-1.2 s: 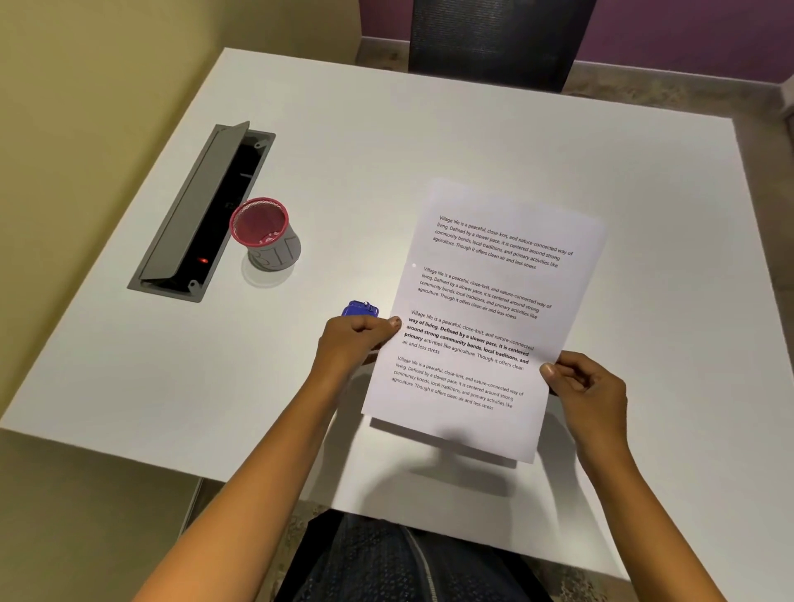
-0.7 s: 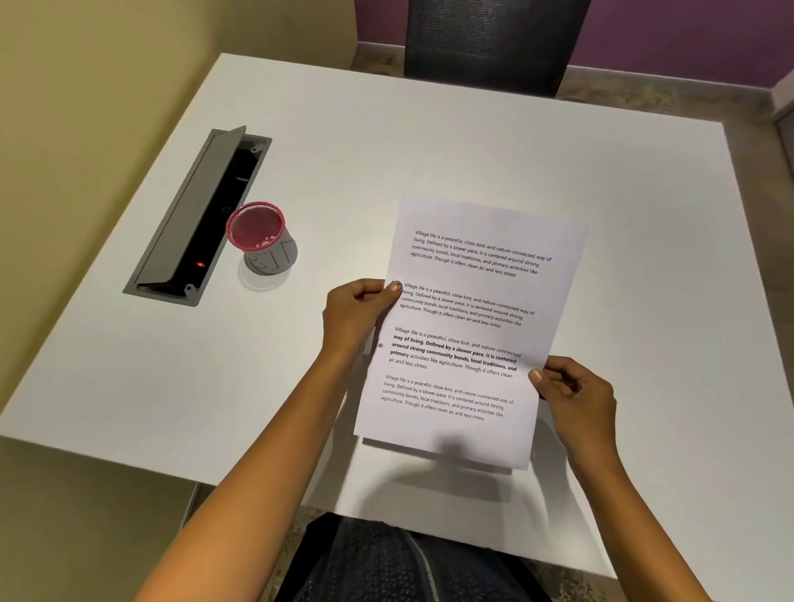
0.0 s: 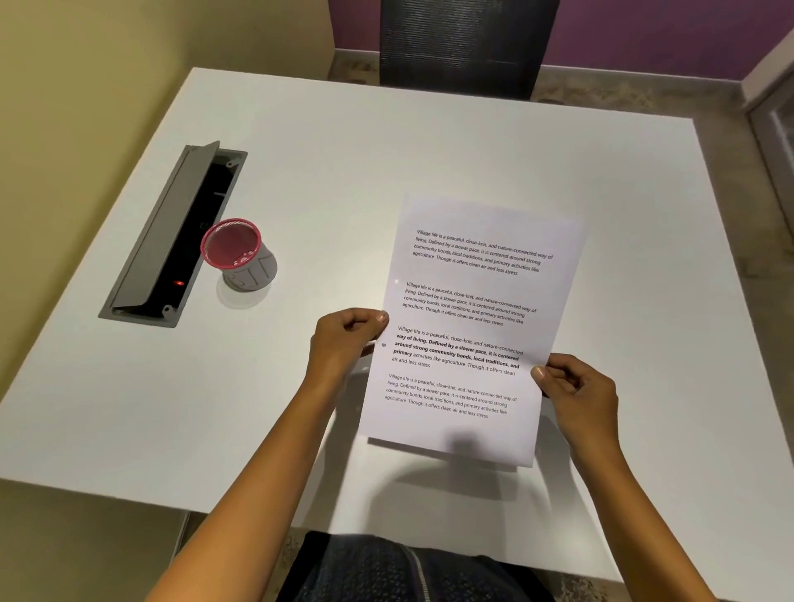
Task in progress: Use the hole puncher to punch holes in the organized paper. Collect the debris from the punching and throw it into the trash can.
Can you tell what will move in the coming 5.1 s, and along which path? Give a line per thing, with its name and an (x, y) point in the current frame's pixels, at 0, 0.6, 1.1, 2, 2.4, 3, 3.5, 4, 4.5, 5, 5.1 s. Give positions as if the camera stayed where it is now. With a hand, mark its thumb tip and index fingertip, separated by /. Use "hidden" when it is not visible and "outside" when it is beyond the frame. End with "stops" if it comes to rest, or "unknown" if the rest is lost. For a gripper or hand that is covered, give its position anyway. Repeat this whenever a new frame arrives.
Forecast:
printed white paper: (470, 329) (542, 287) (562, 282) (570, 280) stops
blue hole puncher: (341, 336) (341, 336) (341, 336) (341, 336) (341, 336) (336, 345) (333, 351) (215, 379) (200, 389) stops
left hand: (383, 316)/(383, 321) (478, 278)/(473, 282) (517, 270)/(514, 279) (519, 272)/(510, 277) (443, 296)/(445, 301) (325, 343)/(313, 341) (318, 345)/(321, 350) (191, 377)/(196, 381) (180, 385)/(182, 390) (274, 392)/(264, 374) (298, 383)/(292, 370)
right hand: (535, 373)/(536, 361) (615, 311)/(621, 301) (636, 292)/(640, 285) (645, 299)/(639, 288) (564, 333)/(558, 316) (453, 392)/(482, 359) (454, 398)/(481, 365) (453, 400)/(480, 367) (452, 399)/(479, 367) (435, 382)/(437, 369) (415, 370)/(413, 362)

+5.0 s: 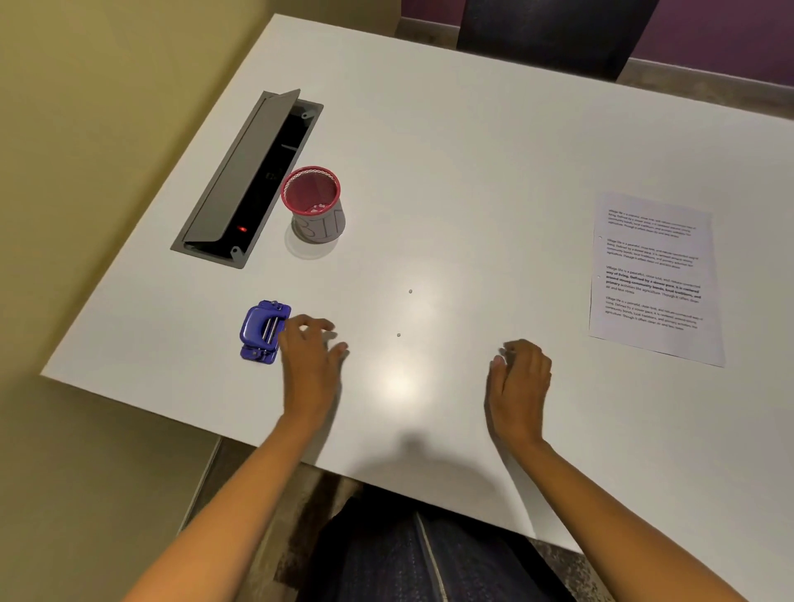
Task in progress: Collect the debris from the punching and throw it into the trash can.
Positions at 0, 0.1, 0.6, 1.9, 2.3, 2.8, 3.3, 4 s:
left hand: (339, 343)/(332, 325) (362, 339)/(358, 325) (400, 336)/(396, 325) (379, 337)/(378, 343) (398, 325)/(396, 329) (398, 323)/(406, 322) (385, 336)/(367, 306) (384, 337)/(366, 308)
right hand: (501, 358)/(504, 345) (483, 343)/(481, 334) (435, 303)/(430, 301) (428, 283)/(422, 285) (435, 329)/(428, 326) (418, 339)/(400, 338) (422, 292)/(412, 290) (319, 178)/(309, 176)

